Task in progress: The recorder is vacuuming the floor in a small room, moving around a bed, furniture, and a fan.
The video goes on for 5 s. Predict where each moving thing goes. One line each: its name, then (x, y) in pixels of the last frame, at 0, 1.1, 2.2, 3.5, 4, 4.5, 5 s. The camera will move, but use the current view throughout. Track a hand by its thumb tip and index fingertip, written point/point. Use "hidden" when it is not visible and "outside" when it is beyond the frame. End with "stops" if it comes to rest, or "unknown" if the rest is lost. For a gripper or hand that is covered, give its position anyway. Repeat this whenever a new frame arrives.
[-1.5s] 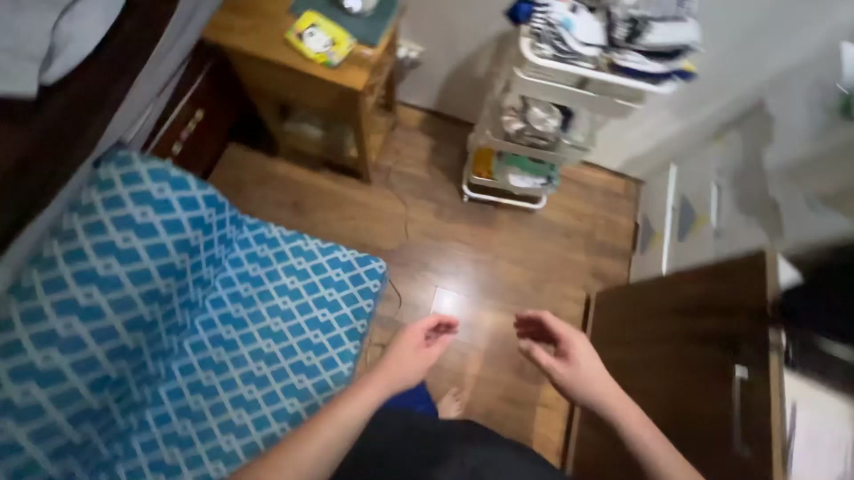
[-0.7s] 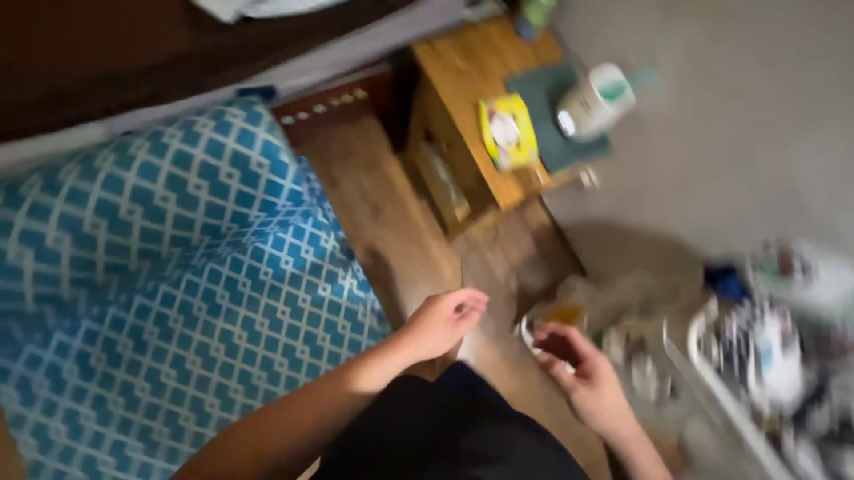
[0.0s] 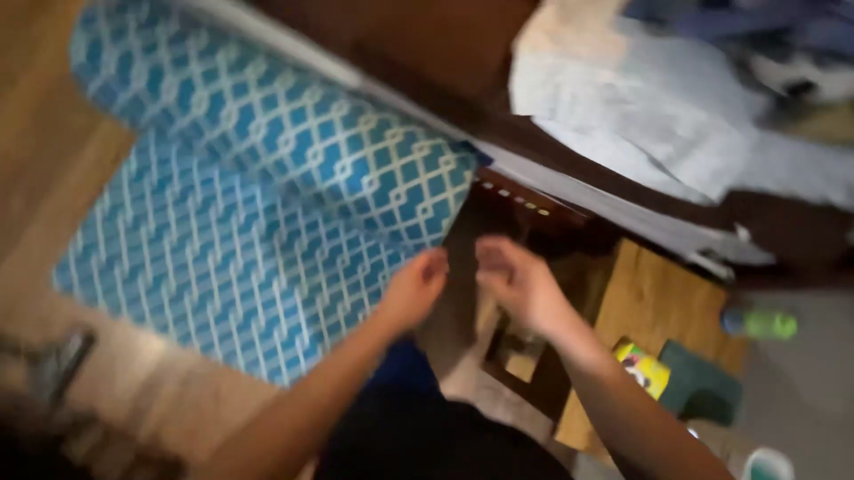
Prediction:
blue patterned foam sofa: (267, 193) (291, 201) (281, 211) (299, 219) (154, 168) outside outside
left hand: (444, 281)/(446, 261) (451, 200)/(410, 176) (433, 225)/(402, 195) (436, 221)/(400, 192) (296, 148)/(241, 108) outside outside
right hand: (482, 269)/(480, 239) (456, 200)/(416, 172) (454, 201)/(415, 181) (451, 199)/(414, 180) (305, 115)/(253, 94) outside outside

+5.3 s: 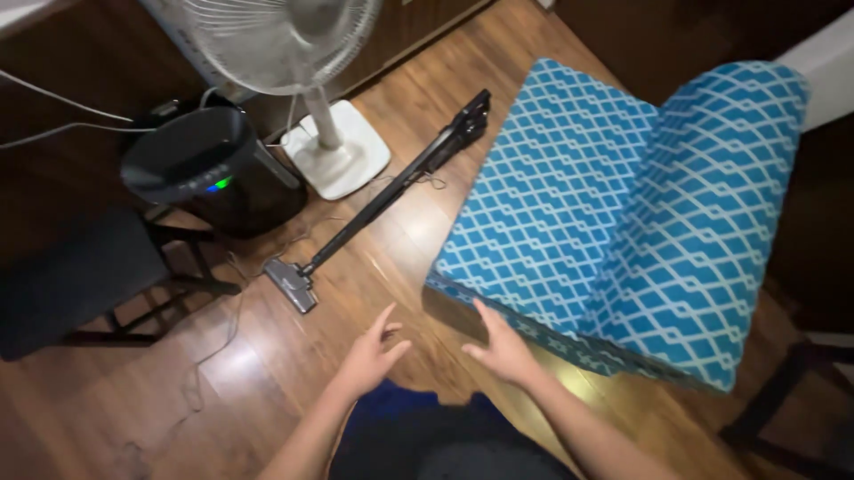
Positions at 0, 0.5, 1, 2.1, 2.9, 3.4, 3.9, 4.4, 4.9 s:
black corded stick vacuum: (398, 189) (398, 189) (398, 189) (398, 189) (398, 189) (398, 189) (398, 189) (398, 189) (440, 134)
left hand: (408, 347)/(390, 304) (400, 216)/(398, 184) (427, 89)/(429, 67) outside outside outside outside/(644, 10) (532, 5)/(522, 21) (531, 30)/(523, 43)
right hand: (465, 349)/(477, 299) (439, 239)/(453, 200) (473, 96)/(494, 61) outside outside outside outside (478, 63)/(466, 74) (477, 103)/(473, 100)

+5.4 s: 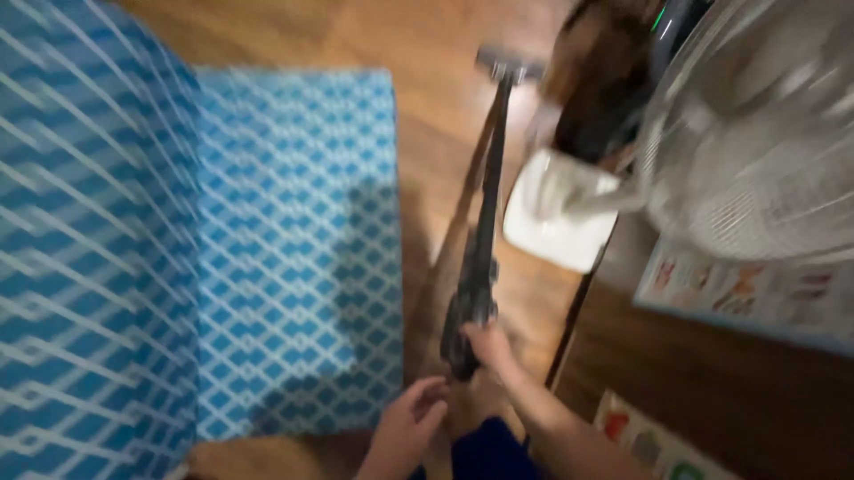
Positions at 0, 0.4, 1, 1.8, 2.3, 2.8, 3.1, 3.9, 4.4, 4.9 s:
black corded stick vacuum: (487, 220) (509, 189) outside outside outside outside outside outside outside outside
left hand: (440, 405)/(441, 382) (475, 351)/(474, 326) (434, 19)/(435, 9) outside outside outside outside outside outside outside
right hand: (465, 327)/(466, 320) (509, 292)/(517, 285) outside outside outside outside outside outside outside outside

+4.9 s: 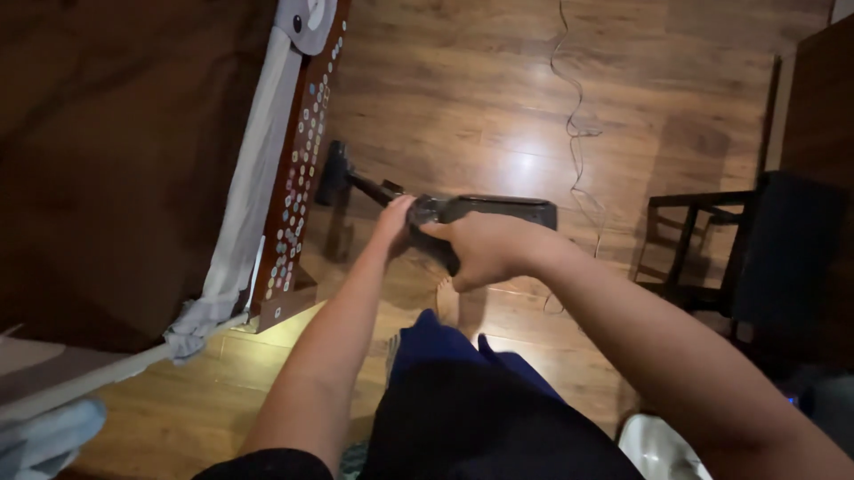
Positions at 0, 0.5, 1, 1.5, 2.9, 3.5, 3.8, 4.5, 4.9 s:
black corded stick vacuum: (420, 216) (528, 312) outside (530, 304) (514, 306) (529, 337) (499, 208) outside outside
left hand: (423, 222)/(422, 202) (512, 313)/(521, 288) (590, 475)/(621, 477) (515, 297)/(537, 291) (508, 310)/(525, 301) (513, 352)/(537, 333) (488, 234)/(510, 200) (388, 19)/(388, 13) outside
right hand: (463, 286)/(425, 226) (590, 445)/(550, 351) outside (563, 424)/(557, 335) (504, 421)/(513, 321) (534, 457)/(552, 369) (507, 279)/(518, 214) outside outside

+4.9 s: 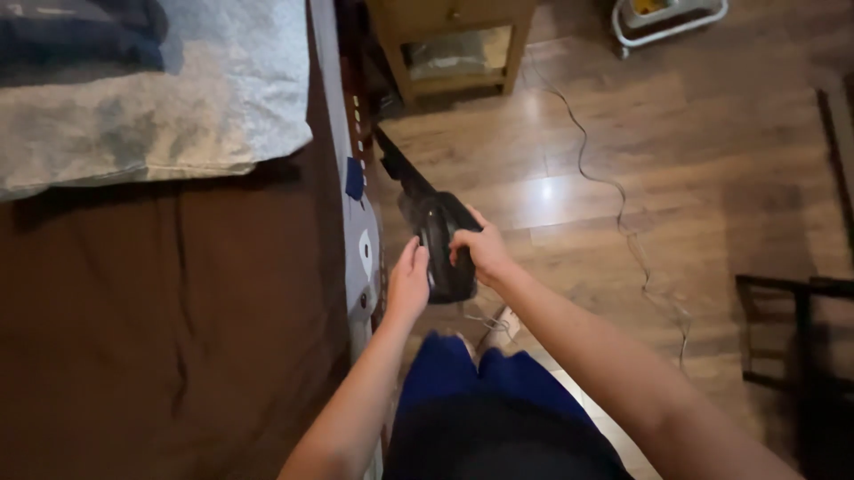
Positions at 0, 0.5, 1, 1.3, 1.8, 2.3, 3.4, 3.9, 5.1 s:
black corded stick vacuum: (424, 207) (385, 118) (382, 117) (401, 174) (505, 337) outside (505, 222) (600, 438) (623, 292)
left hand: (421, 249)/(416, 238) (380, 216)/(380, 208) (371, 198)/(371, 192) (405, 213)/(407, 193) (501, 341)/(520, 311) outside (446, 247)/(458, 214) (569, 440)/(600, 426) (572, 290)/(599, 262)
right hand: (455, 242)/(456, 204) (420, 155)/(422, 124) (414, 152)/(415, 121) (439, 212)/(434, 178) (535, 448)/(521, 373) outside (488, 272)/(515, 244) outside (647, 358)/(654, 322)

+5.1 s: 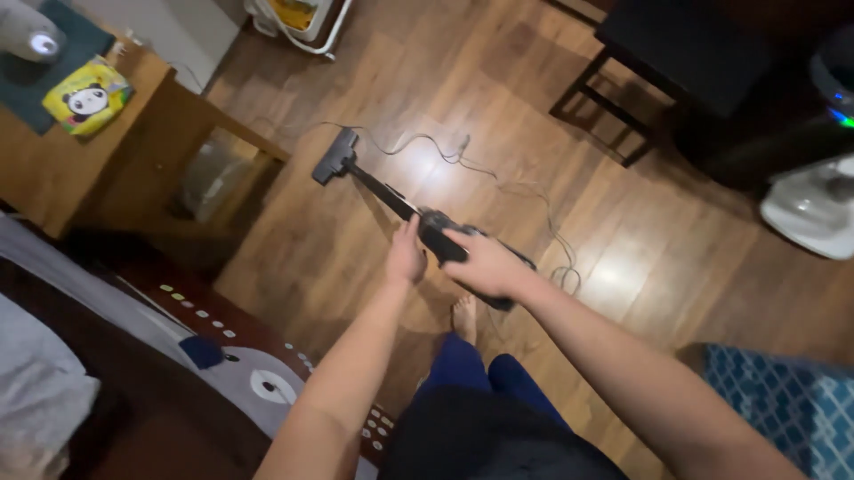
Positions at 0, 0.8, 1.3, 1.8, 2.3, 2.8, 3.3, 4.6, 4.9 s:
black corded stick vacuum: (427, 227) (511, 268) (632, 373) (752, 470) outside outside (836, 428) (646, 118) (570, 47)
left hand: (421, 250)/(414, 215) (491, 270)/(503, 259) (595, 355)/(605, 351) (708, 426)/(708, 425) outside outside (791, 396)/(800, 397) (614, 143)/(629, 136) (551, 86)/(563, 72)
right hand: (447, 269)/(439, 235) (569, 349)/(555, 291) outside/(734, 441) outside outside outside outside (760, 137)/(726, 91) (665, 39)/(627, 14)

